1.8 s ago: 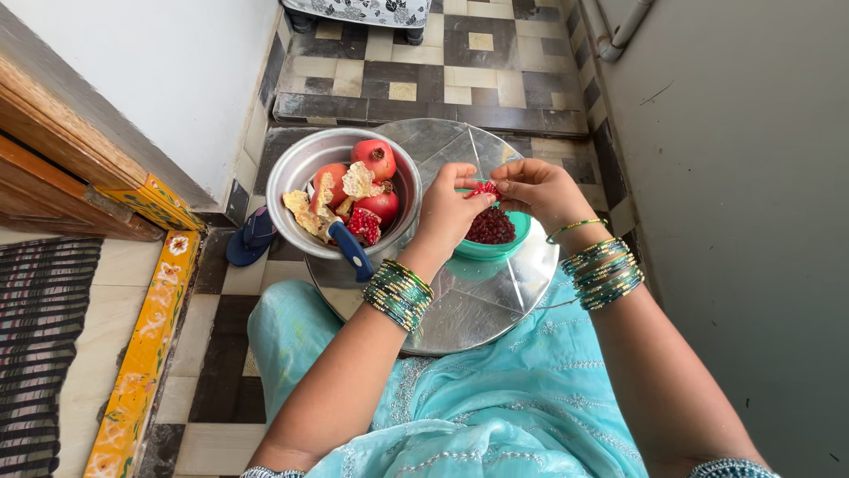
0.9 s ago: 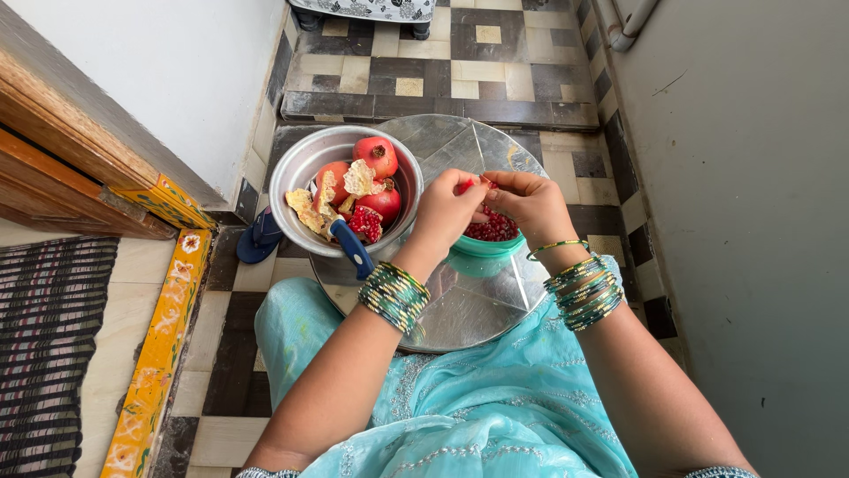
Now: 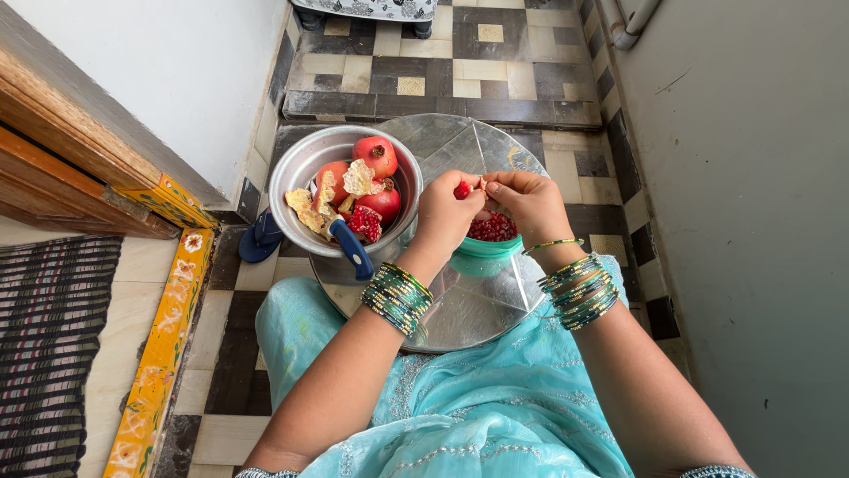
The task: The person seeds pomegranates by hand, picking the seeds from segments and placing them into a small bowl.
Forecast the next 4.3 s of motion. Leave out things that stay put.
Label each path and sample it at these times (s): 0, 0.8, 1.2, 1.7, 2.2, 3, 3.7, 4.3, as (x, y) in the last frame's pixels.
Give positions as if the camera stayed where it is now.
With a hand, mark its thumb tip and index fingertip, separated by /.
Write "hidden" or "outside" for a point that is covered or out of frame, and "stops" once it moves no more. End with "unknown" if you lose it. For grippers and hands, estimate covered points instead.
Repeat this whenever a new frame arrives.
small pomegranate segment: (468, 189) (470, 187) (469, 190) (410, 171) (431, 184) (480, 191) stops
left hand: (482, 191)/(483, 185) (481, 196)/(485, 188) (479, 199)/(482, 191) (425, 173)/(422, 167) (423, 179)/(439, 168) (482, 193)/(480, 186) (475, 191)/(476, 183) (474, 190)/(477, 184)
right hand: (491, 185)/(484, 181) (497, 184)/(486, 182) (501, 181)/(489, 182) (487, 202)/(487, 195) (478, 197)/(472, 189) (494, 187)/(485, 182) (496, 178)/(482, 178) (490, 177)/(479, 179)

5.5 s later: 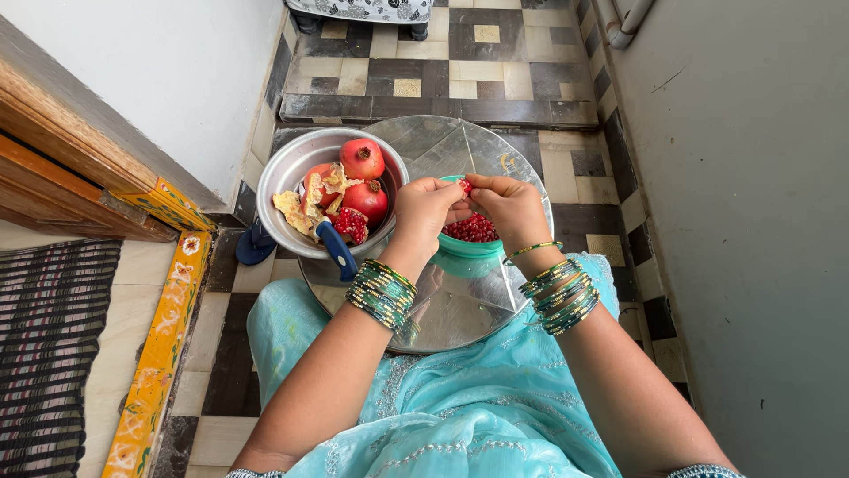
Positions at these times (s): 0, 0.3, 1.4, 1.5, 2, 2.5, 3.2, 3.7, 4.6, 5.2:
pomegranate chunk with exposed red seeds: (350, 224) (350, 224) (350, 224) (350, 224) (350, 224) (350, 224) (350, 224) (350, 224) (350, 224) (361, 210)
left hand: (459, 188)/(460, 190) (460, 188)/(461, 192) (462, 193)/(473, 192) (459, 193)/(472, 189) (461, 187)/(466, 184) (458, 192)/(466, 190) (458, 192)/(465, 185) (459, 193)/(469, 190) (355, 174)/(353, 162) (376, 205)/(359, 192)
right hand: (474, 190)/(466, 180) (472, 193)/(467, 180) (494, 181)/(477, 177) (492, 174)/(477, 180) (478, 189)/(475, 185) (564, 223)/(558, 219) (531, 318)/(532, 314) (547, 314)/(552, 310) (459, 198)/(458, 191) (431, 212)/(429, 207)

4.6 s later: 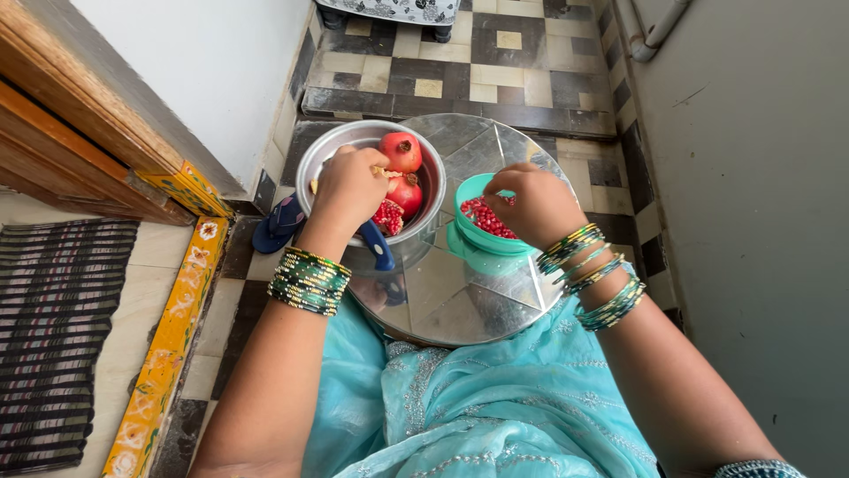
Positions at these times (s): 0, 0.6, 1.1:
pomegranate chunk with exposed red seeds: (387, 215) (396, 206) (497, 181)
left hand: (387, 171)/(386, 158) (405, 203)/(389, 189) (491, 188)/(486, 177)
right hand: (493, 199)/(491, 192) (463, 212)/(460, 207) (509, 187)/(499, 175)

